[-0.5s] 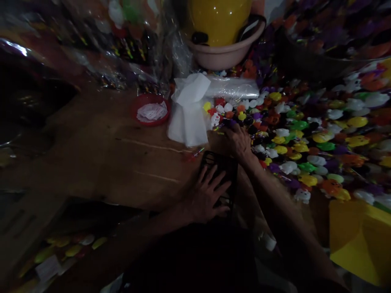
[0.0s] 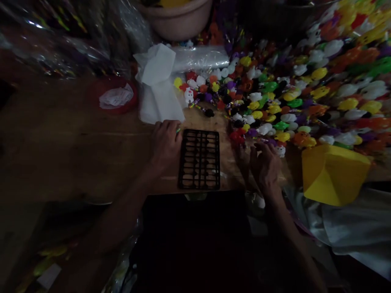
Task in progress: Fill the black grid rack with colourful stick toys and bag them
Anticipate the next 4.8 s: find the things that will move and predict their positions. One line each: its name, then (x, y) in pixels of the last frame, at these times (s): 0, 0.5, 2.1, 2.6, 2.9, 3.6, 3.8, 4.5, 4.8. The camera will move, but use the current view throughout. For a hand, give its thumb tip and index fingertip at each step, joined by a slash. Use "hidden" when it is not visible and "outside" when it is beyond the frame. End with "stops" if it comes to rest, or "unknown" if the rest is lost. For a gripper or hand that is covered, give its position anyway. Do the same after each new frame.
green stick toy with black bead: hidden hidden hidden (239, 91) (202, 109) (220, 116) (218, 119) (204, 111) (202, 111)
small stick with red ornament: (178, 130) (182, 119) (211, 113) stops
left hand: (181, 133)/(183, 127) (185, 121)/(187, 118) (204, 128)/(209, 118) (210, 122)/(212, 115) (206, 112)/(212, 110) (195, 112)/(198, 107) (187, 119)/(189, 119) (185, 133)/(190, 129) (192, 130)/(198, 119)
right hand: (249, 145)/(248, 142) (243, 135)/(243, 134) (283, 87)/(285, 86) (247, 107)/(246, 110) (210, 125)/(208, 126) (210, 138)/(210, 139) (207, 137)/(208, 139) (190, 126)/(188, 125) (191, 127)/(191, 129)

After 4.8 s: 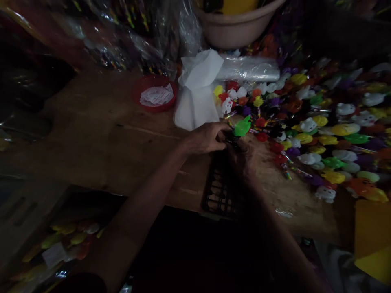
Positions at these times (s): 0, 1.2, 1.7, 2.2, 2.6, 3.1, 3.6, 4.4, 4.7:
green stick toy with black bead: (241, 129) (232, 136) (233, 136) (230, 135) (220, 132) (220, 132) (231, 134) (256, 135) (247, 130)
right hand: (224, 144)/(223, 144) (220, 144)/(225, 154) (223, 146)/(219, 149) (223, 147)/(217, 149) (220, 147)/(216, 145) (221, 145)/(218, 145) (219, 143)/(221, 148) (227, 141)/(228, 142) (224, 142)/(226, 146)

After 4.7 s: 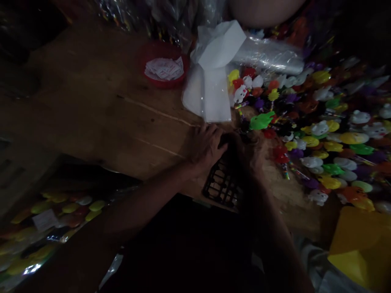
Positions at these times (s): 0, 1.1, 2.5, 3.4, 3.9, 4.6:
black grid rack: (227, 174) (236, 178) stops
green stick toy with black bead: (260, 122) (251, 125) (239, 136) (246, 131) (242, 126) (255, 130)
left hand: (225, 144)/(224, 135) (236, 136)/(241, 130) (236, 144)/(232, 143) (236, 144)/(233, 140) (239, 141)/(237, 139) (243, 140)/(237, 139)
right hand: (232, 132)/(233, 136) (231, 137)/(229, 140) (311, 136)/(320, 120) (287, 156)/(283, 154) (283, 191)/(282, 205) (268, 136)/(264, 136)

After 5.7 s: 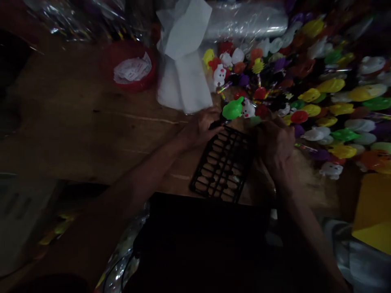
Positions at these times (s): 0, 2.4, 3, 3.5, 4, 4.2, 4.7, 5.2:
black grid rack: (223, 164) (229, 175) (236, 176) (232, 174) (232, 172) (232, 171) (232, 173) (235, 176)
green stick toy with black bead: (232, 110) (224, 124) (229, 126) (230, 121) (230, 120) (229, 120) (233, 121) (235, 122)
white stick toy with green bead: (248, 109) (253, 125) stops
yellow stick toy with orange bead: hidden hidden hidden (288, 125) (268, 134) (295, 134) (283, 125) (274, 128)
left hand: (223, 129)/(225, 125) (240, 140)/(230, 133) (243, 140)/(226, 134) (241, 139)/(234, 127) unknown
right hand: (257, 128)/(254, 124) (311, 156)/(311, 139) (353, 117)/(348, 120) (307, 125)/(309, 127) (277, 153)/(273, 153) (270, 147)/(268, 148) (252, 140)/(251, 138) (249, 141)/(247, 138)

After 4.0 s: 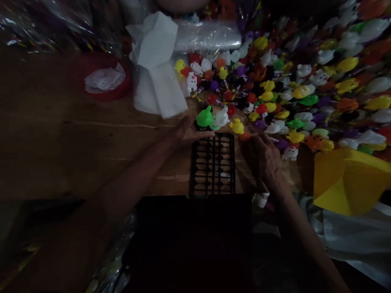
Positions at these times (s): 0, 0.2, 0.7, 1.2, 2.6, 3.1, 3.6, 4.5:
yellow stick toy with orange bead: (238, 128) (255, 124) (244, 118) (239, 121) (239, 117) stops
orange pumpkin stick toy: hidden hidden hidden hidden (311, 145) (295, 146) (271, 148) (261, 123)
right hand: (248, 143)/(246, 144) (240, 138)/(240, 140) (226, 134)/(225, 133) (223, 135)/(222, 133) (315, 116)/(324, 124) unknown

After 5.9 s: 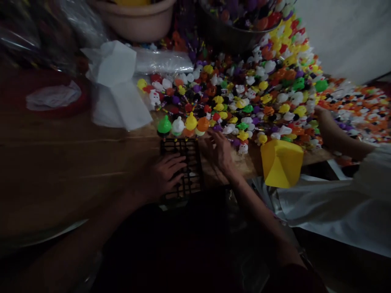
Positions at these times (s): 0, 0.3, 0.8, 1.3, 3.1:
black grid rack: (181, 169) (183, 168) (188, 164) (191, 161) (184, 160)
green stick toy with white bead: hidden hidden (237, 118) (209, 133) (183, 140)
left hand: (181, 172)/(187, 166) (183, 169)/(186, 159) (187, 163)/(191, 152) (170, 156)/(172, 154) (176, 143)/(175, 135)
right hand: (208, 136)/(205, 134) (260, 130)/(257, 131) (236, 130)/(238, 133) (190, 149)/(192, 149) (173, 144)/(173, 149)

